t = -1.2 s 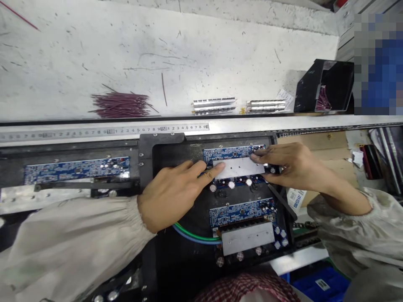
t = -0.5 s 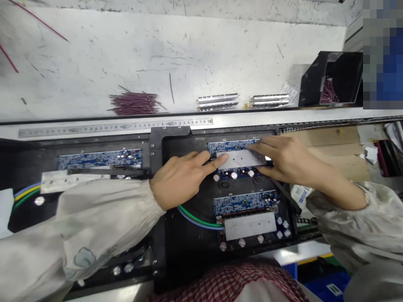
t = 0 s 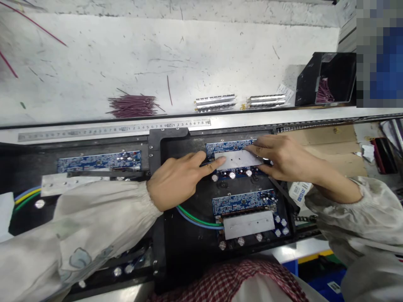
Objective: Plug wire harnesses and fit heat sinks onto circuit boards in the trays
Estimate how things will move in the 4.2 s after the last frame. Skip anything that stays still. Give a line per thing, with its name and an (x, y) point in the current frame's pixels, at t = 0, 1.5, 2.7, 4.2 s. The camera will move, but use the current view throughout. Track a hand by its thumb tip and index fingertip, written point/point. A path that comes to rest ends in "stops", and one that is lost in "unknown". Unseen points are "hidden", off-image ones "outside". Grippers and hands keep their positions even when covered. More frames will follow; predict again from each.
left hand: (191, 169)/(224, 159) (218, 174)/(227, 161) (230, 165)/(235, 156) (224, 167)/(213, 161)
right hand: (258, 161)/(245, 153) (279, 163)/(268, 169) (263, 147)/(260, 149) (254, 163)/(239, 155)

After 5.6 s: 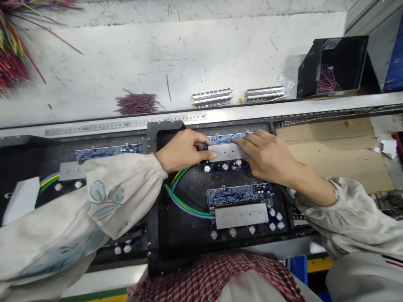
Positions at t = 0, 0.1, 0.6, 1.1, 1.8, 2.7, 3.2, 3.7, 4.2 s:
left hand: (218, 156)/(212, 151) (218, 155)/(212, 153) (218, 155)/(210, 154) (219, 155)/(215, 151) (216, 155)/(214, 149) (218, 154)/(215, 150) (215, 155)/(215, 150) (203, 159)/(204, 158) (202, 158)/(204, 157)
right hand: (251, 153)/(235, 140) (250, 154)/(235, 140) (257, 146)/(243, 135) (256, 139)/(251, 143) (255, 160)/(244, 146) (252, 156)/(243, 149) (251, 153)/(240, 145) (247, 156)/(235, 145) (232, 156)/(224, 144)

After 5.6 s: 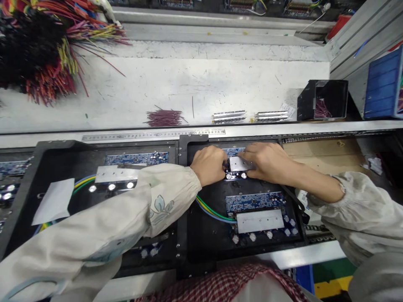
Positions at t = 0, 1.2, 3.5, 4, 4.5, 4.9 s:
silver aluminium heat sink: (242, 164) (303, 100) (270, 104) stops
silver aluminium heat sink: hidden hidden hidden hidden (309, 155) (271, 177)
left hand: (220, 167)/(222, 168) (224, 165)/(225, 168) (232, 162)/(225, 160) (226, 165)/(226, 165) unknown
right hand: (249, 169)/(241, 160) (298, 91)/(291, 100) unknown

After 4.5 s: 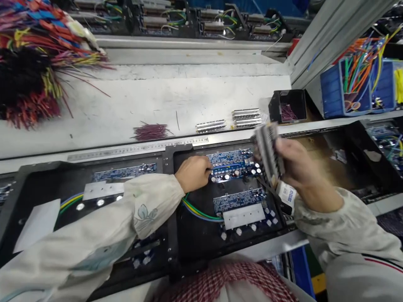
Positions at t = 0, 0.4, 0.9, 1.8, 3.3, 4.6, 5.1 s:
silver aluminium heat sink: (268, 154) (246, 175) (231, 159) (224, 164) (231, 162) (230, 161) (225, 162)
black tray with circuit boards: (225, 198) (225, 198) (225, 198) (225, 198) (225, 198) (225, 198) (210, 200)
right hand: (273, 145)/(259, 147) (246, 173)/(237, 166) (232, 161)/(222, 152) (225, 168)/(215, 161) (247, 164)/(240, 154) (253, 161)/(246, 146) (273, 182)/(280, 196)

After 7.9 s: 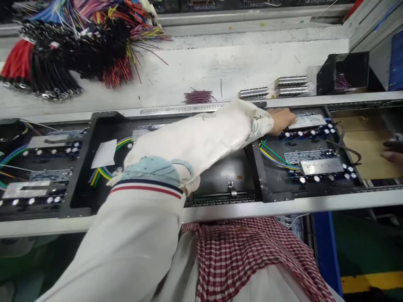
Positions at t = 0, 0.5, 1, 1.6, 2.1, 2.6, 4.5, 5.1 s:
silver aluminium heat sink: (307, 122) (307, 121) (304, 122) (304, 120) (280, 123) (260, 123) stops
black tray with circuit boards: (305, 153) (252, 150) stops
black tweezers: hidden hidden hidden (385, 145) (347, 151) (329, 115) hidden (277, 121)
left hand: (295, 122)/(291, 124) (286, 127)/(291, 126) (280, 130)/(295, 122) (279, 128)/(291, 122) (258, 127)/(269, 124) (241, 128)/(252, 126) (235, 128)/(251, 123) (235, 130)/(250, 125)

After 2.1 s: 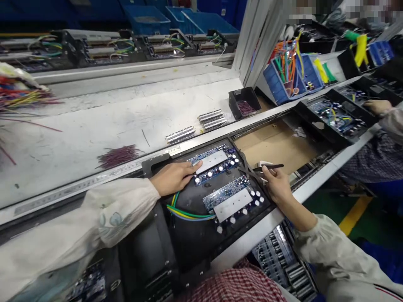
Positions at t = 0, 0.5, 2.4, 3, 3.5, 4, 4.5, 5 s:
silver aluminium heat sink: (211, 161) (192, 169) (192, 170) (190, 171) (191, 173) (193, 171) (195, 169) (196, 169)
black tweezers: (268, 168) (240, 151) hidden (203, 166) (206, 170) (206, 173) hidden hidden
left hand: (191, 174)/(203, 164) (172, 184)/(186, 173) (167, 186)/(183, 172) (169, 186)/(184, 172) (169, 188)/(185, 173) (185, 184)/(191, 176) (188, 182)/(193, 172) (188, 181)/(192, 174)
right hand: (262, 166)/(263, 165) (232, 157)/(231, 151) unknown

